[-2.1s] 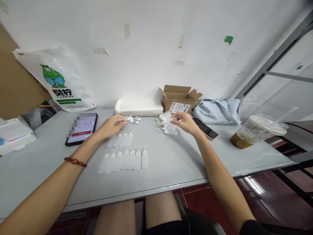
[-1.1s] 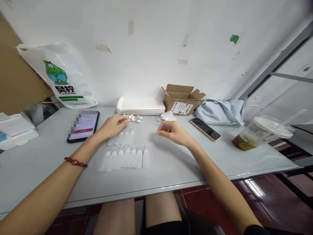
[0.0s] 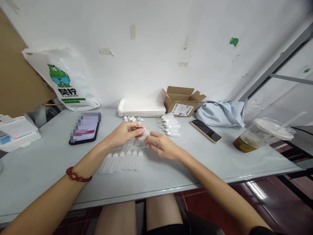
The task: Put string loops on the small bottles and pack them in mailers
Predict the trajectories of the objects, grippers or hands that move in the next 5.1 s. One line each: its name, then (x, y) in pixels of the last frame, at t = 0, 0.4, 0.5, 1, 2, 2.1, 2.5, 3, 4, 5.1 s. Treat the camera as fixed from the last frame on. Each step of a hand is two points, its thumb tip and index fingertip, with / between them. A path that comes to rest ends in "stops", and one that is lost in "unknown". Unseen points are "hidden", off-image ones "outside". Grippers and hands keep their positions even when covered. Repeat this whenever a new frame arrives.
small translucent bottle: (147, 135) (149, 134) (148, 133) (149, 131) (153, 131) (152, 131) (151, 130) (151, 129) (150, 130) (173, 115)
left hand: (145, 129)/(147, 131) (146, 129)/(146, 132) (145, 128)/(146, 131) (145, 127)/(146, 131) (150, 134)/(148, 137) (150, 134)/(148, 136) (148, 128)/(144, 140) (148, 128)/(148, 134) (149, 129)/(144, 136) (126, 121)/(129, 120)
right hand: (152, 144)/(146, 147) (154, 141)/(149, 147) (153, 139)/(148, 144) (154, 130)/(155, 130) (156, 123)/(158, 128) (157, 123)/(158, 128) (154, 128)/(156, 127) (155, 127)/(157, 129) (153, 129)/(155, 131) (175, 112)/(176, 112)

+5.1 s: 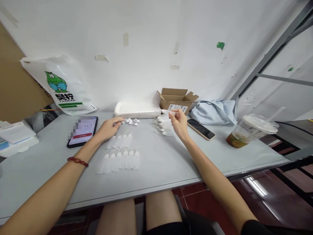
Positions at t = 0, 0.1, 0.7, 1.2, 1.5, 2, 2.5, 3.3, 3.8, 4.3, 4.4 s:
small translucent bottle: (136, 160) (136, 160) (136, 160) (136, 160) (138, 162) (144, 135) (145, 137) (144, 134) (147, 135) (144, 129) (144, 128)
left hand: (123, 123)/(126, 122) (124, 124)/(126, 123) (121, 125)/(122, 123) (126, 123)/(124, 121) (132, 124)/(131, 122) (139, 131)/(139, 129) (140, 133)/(138, 130) (144, 130)/(139, 130) (144, 132)/(140, 131) (142, 129)/(135, 127) (140, 126)/(135, 126)
right hand: (169, 112)/(170, 112) (170, 113)/(170, 112) (170, 116)/(168, 113) (143, 160)/(136, 158) (140, 165)/(135, 165) (145, 142)/(139, 141) (148, 137)/(143, 141) (147, 132)/(148, 132) (147, 130)/(150, 131) (146, 129)/(149, 127) (147, 129)/(148, 128)

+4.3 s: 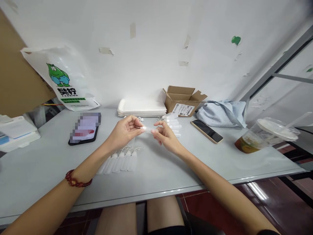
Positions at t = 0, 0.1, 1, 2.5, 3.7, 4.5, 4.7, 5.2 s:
small translucent bottle: (150, 130) (149, 128) (150, 131) (170, 116) stops
left hand: (147, 130)/(140, 127) (146, 127)/(140, 126) (147, 131)/(146, 133) (122, 119)/(124, 120) (125, 121)/(129, 120) (128, 125)/(129, 124) (128, 124)/(128, 125) (128, 122)/(126, 125)
right hand: (152, 130)/(155, 127) (153, 130)/(153, 128) (154, 129)/(154, 130) (175, 114)/(172, 114) (176, 120)/(175, 116) (175, 120)/(173, 120) (172, 138)/(175, 140) (166, 141)/(166, 144)

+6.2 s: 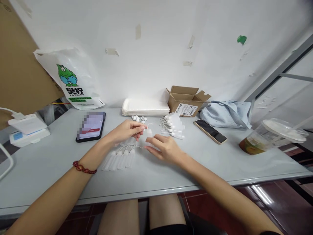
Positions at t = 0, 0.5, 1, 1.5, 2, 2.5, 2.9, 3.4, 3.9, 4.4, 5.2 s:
small translucent bottle: (150, 135) (150, 137) (155, 136) (154, 132) stops
left hand: (146, 128)/(148, 129) (146, 130)/(150, 130) (150, 130)/(144, 137) (153, 127)/(151, 130) (152, 128)/(151, 131) (152, 128)/(149, 134) (154, 130)/(153, 129) (152, 128)/(151, 131) (153, 127)/(149, 136) (154, 128)/(152, 133) (153, 129)/(151, 136)
right hand: (146, 148)/(146, 145) (152, 142)/(153, 140) (156, 134)/(157, 133) (158, 127)/(160, 128) (158, 128)/(160, 128) (158, 130)/(159, 130) (159, 127)/(160, 128) (154, 131)/(155, 132) (155, 130)/(154, 133) (156, 129)/(155, 132) (157, 126)/(159, 136)

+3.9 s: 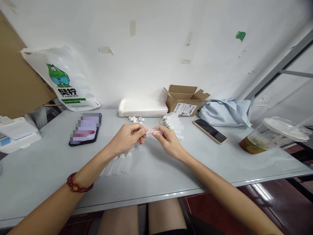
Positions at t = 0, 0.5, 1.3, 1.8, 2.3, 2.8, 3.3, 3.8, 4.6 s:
small translucent bottle: (154, 132) (155, 131) (153, 132) (155, 134) (180, 111) (178, 110) (179, 111) hidden hidden
small translucent bottle: hidden hidden hidden hidden (133, 141) (133, 141) (133, 141) (133, 140) (143, 131)
left hand: (150, 129)/(147, 138) (151, 130)/(149, 135) (150, 131)/(149, 138) (152, 135)/(151, 139) (129, 122)/(132, 122) (132, 124)/(138, 125) (129, 124)/(132, 124) (133, 122)/(130, 118) (139, 124)/(138, 123)
right hand: (152, 131)/(152, 135) (154, 130)/(153, 133) (154, 128)/(157, 137) (155, 126)/(163, 138) (183, 108)/(180, 109) (179, 111)/(176, 106) (176, 109)/(173, 107) (132, 148)/(128, 145) (142, 139)/(140, 139)

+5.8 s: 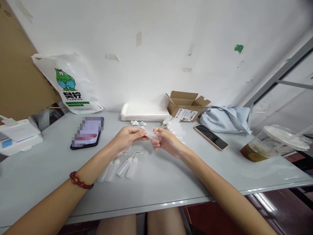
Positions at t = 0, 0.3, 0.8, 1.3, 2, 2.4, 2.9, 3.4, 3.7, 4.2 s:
left hand: (148, 131)/(149, 136) (151, 137)/(150, 142) (149, 135)/(149, 138) (150, 133)/(147, 141) (148, 131)/(145, 141) (147, 134)/(147, 135) (148, 133)/(145, 140) (148, 130)/(148, 139) (147, 129)/(146, 138) (149, 133)/(146, 141)
right hand: (156, 135)/(156, 133) (157, 133)/(158, 132) (157, 135)/(157, 133) (157, 135)/(158, 133) (154, 130)/(156, 134) (154, 131)/(158, 141) (155, 131)/(160, 140) (156, 128)/(160, 140) (154, 130)/(155, 135) (157, 130)/(159, 139)

